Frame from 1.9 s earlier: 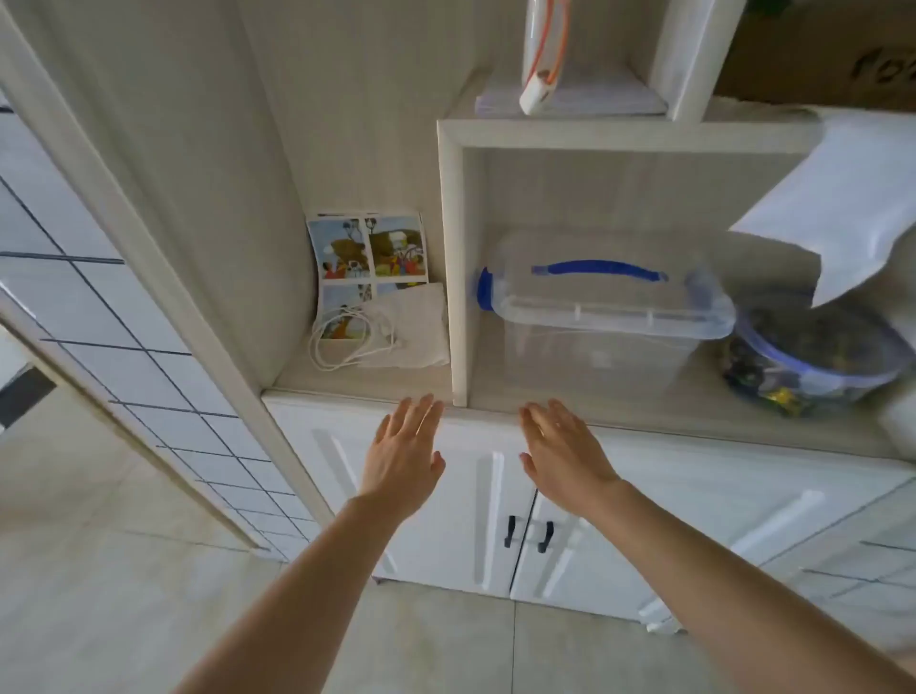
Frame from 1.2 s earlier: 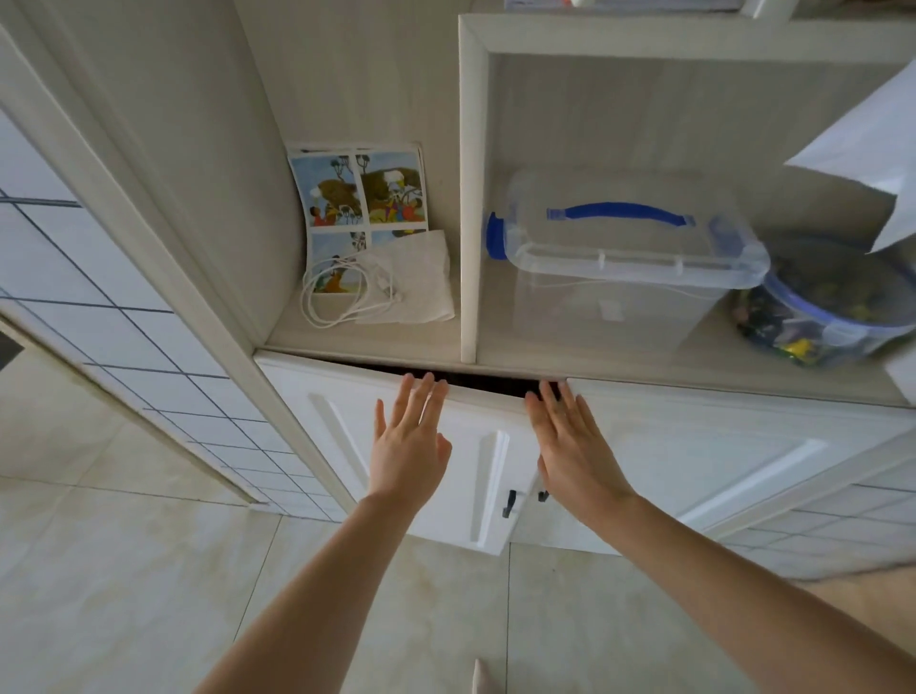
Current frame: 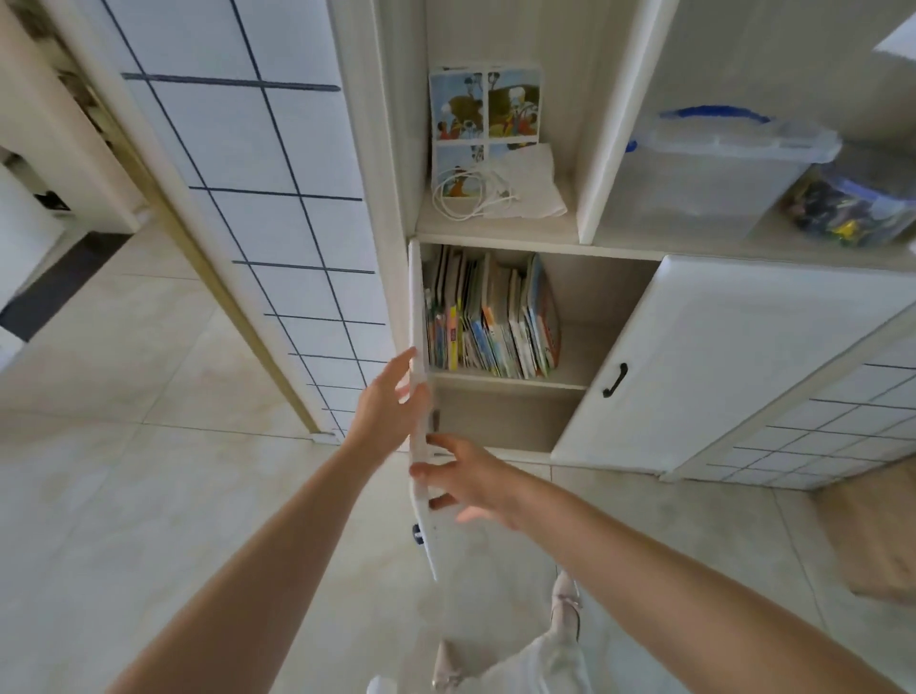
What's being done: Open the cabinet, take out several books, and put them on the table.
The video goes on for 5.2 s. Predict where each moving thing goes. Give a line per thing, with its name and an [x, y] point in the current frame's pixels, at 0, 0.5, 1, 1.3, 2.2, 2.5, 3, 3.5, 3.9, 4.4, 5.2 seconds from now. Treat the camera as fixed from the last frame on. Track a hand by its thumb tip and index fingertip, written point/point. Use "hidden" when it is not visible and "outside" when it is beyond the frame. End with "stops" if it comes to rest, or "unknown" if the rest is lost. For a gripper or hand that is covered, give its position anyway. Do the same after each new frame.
white cabinet door: [421, 429] [375, 415] [363, 436] [336, 413] stops
stack of books with orange and blue covers: [538, 318] [538, 318] [538, 318] [538, 318] [536, 309] [536, 311] [538, 307] [540, 297] [548, 319] [542, 355] [530, 369]
left hand: [422, 383]/[415, 345] [341, 395]/[348, 381] [398, 365]/[394, 330] [482, 361]/[480, 338] [542, 350]/[532, 334] [544, 352]/[531, 336] [542, 359]/[533, 343] [557, 331]/[537, 325] [554, 345]/[539, 344] [543, 386]/[526, 363] [536, 386]/[513, 378]
right hand: [407, 467]/[421, 438] [335, 452]/[354, 450] [535, 388]/[533, 394] [570, 341]/[574, 349] [510, 310]/[520, 303] [512, 311]/[523, 299] [523, 322]/[525, 303] [530, 326]/[534, 297] [537, 350]/[541, 323] [547, 340]/[538, 319] [557, 355]/[537, 334]

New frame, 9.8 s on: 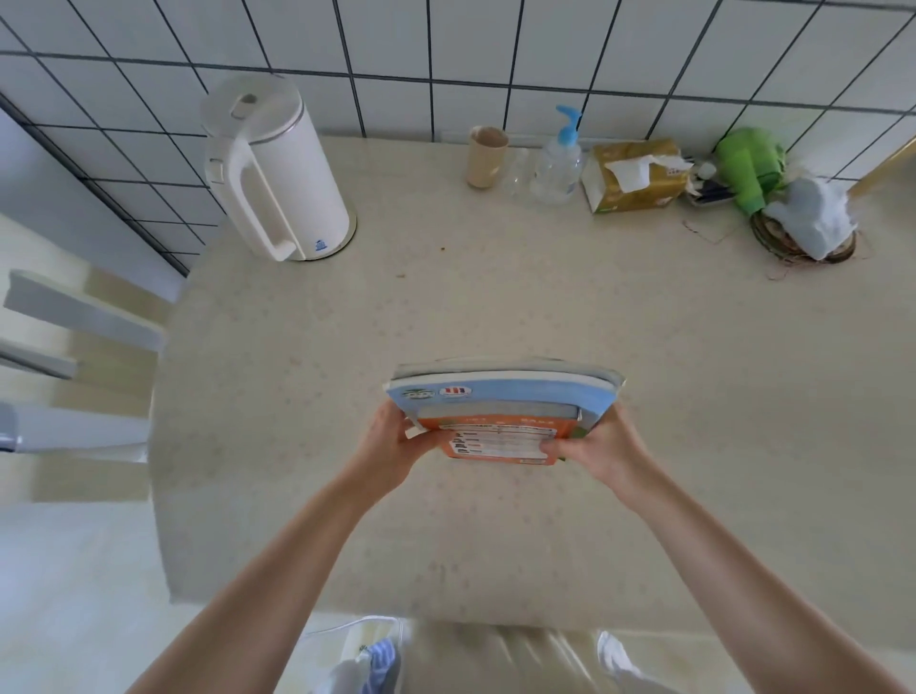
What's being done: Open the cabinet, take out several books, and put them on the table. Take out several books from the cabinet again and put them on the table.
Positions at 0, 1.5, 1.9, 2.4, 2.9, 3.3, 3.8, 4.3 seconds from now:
stack of books with orange and blue covers: [501, 415] [498, 374] [477, 365] [470, 371] [473, 368] [471, 360] [471, 360] hidden
left hand: [443, 436]/[444, 397] [467, 402]/[455, 371] [450, 356]/[433, 349] [445, 359]/[423, 351] [448, 390]/[425, 349] [486, 430]/[493, 387] outside/[658, 693] outside
right hand: [544, 450]/[548, 401] [533, 398]/[527, 368] [502, 352]/[517, 339] [494, 360]/[512, 350] [522, 377]/[535, 369] [581, 494]/[592, 468] outside outside

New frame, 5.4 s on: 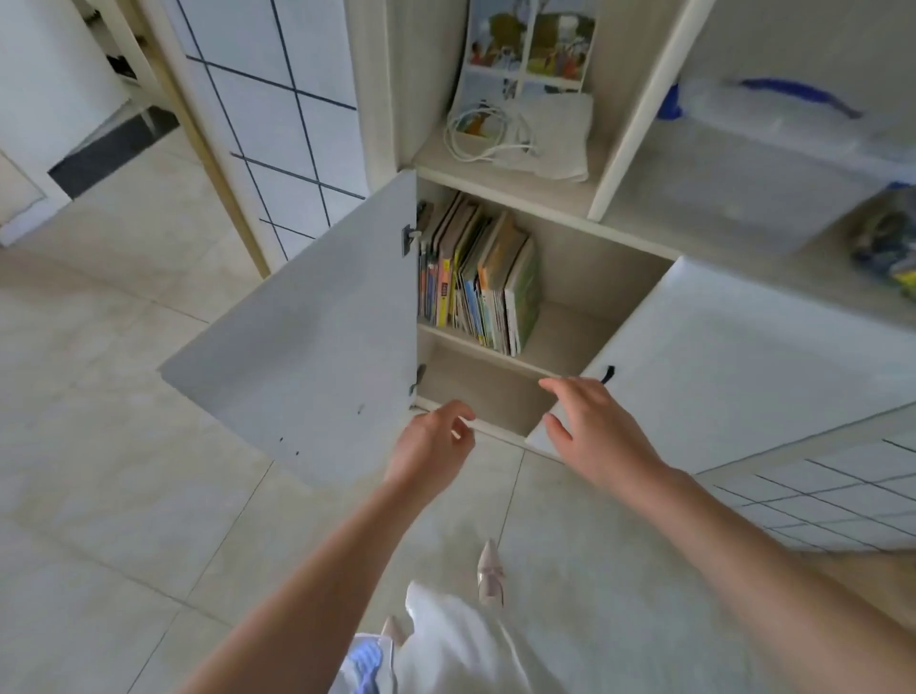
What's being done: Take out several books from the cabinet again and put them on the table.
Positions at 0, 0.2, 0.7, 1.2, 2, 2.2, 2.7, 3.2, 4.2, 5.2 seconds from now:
stack of books with green cover: [517, 293] [517, 293] [517, 293] [518, 298] [529, 300] [534, 300] [516, 326] [501, 347] [497, 364] [449, 466]
left hand: [468, 430]/[476, 419] [496, 377]/[501, 370] [504, 328]/[495, 312] [511, 312]/[487, 291] [527, 319]/[502, 305] [526, 322]/[506, 312] [516, 337]/[492, 324] [498, 360]/[479, 341] [488, 362]/[464, 352] [422, 452]/[349, 431]
right hand: [548, 412]/[545, 378] [559, 373]/[551, 346] [529, 298]/[509, 272] [526, 295]/[493, 264] [528, 295]/[505, 287] [533, 303]/[505, 294] [520, 332]/[488, 313] [525, 315]/[502, 262] [520, 338]/[510, 304] [466, 422]/[479, 357]

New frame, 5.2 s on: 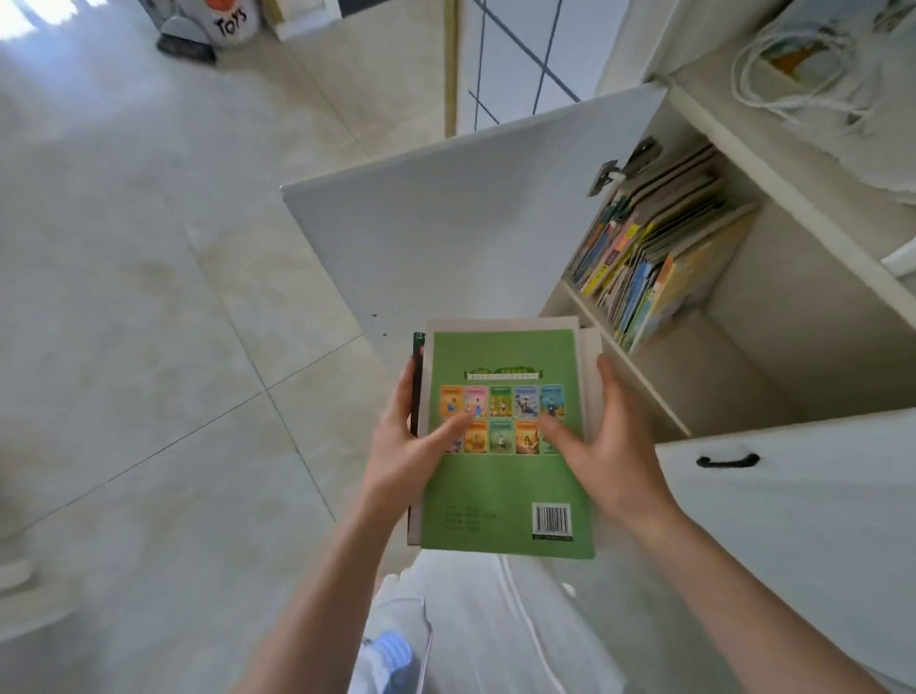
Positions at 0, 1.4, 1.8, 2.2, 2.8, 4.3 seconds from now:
stack of books with green cover: [501, 436] outside outside outside outside outside
left hand: [473, 416]/[419, 349] outside outside unknown
right hand: [537, 417]/[599, 355] outside outside unknown

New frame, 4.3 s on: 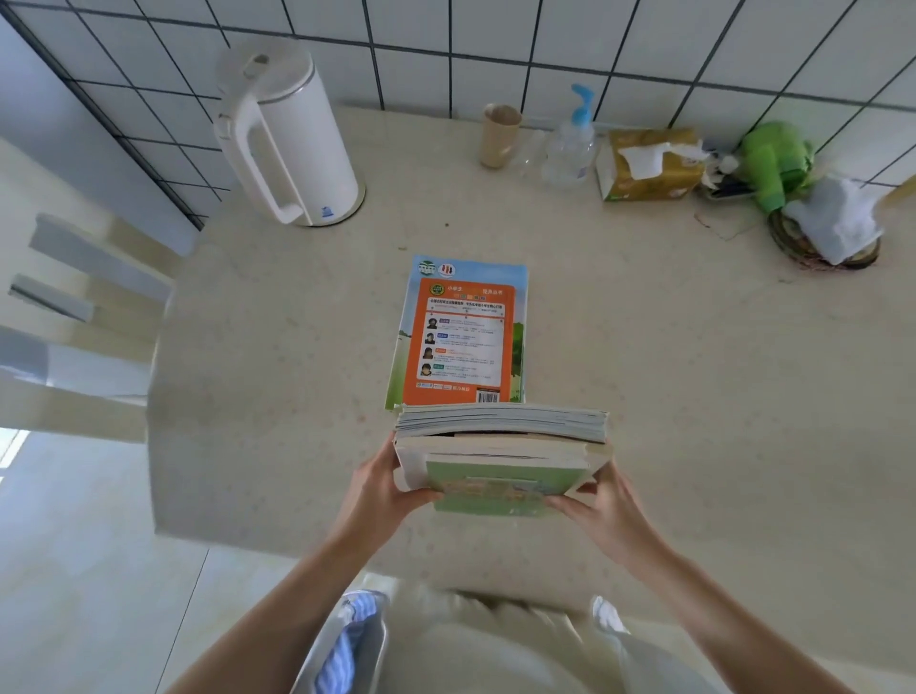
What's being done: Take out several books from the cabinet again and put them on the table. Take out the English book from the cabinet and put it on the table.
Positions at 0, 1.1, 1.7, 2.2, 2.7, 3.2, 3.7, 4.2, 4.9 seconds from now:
stack of books with green cover: [501, 458] [464, 363] [463, 355] [452, 335] [452, 335] [452, 335] hidden hidden hidden
left hand: [440, 497]/[425, 446] [414, 348]/[406, 325] [419, 344]/[399, 321] [436, 377]/[434, 341] [538, 482]/[567, 466] outside outside unknown
right hand: [547, 502]/[564, 444] [501, 335]/[514, 332] [513, 339]/[537, 328] [545, 410]/[558, 373] [608, 591]/[635, 571] outside outside unknown

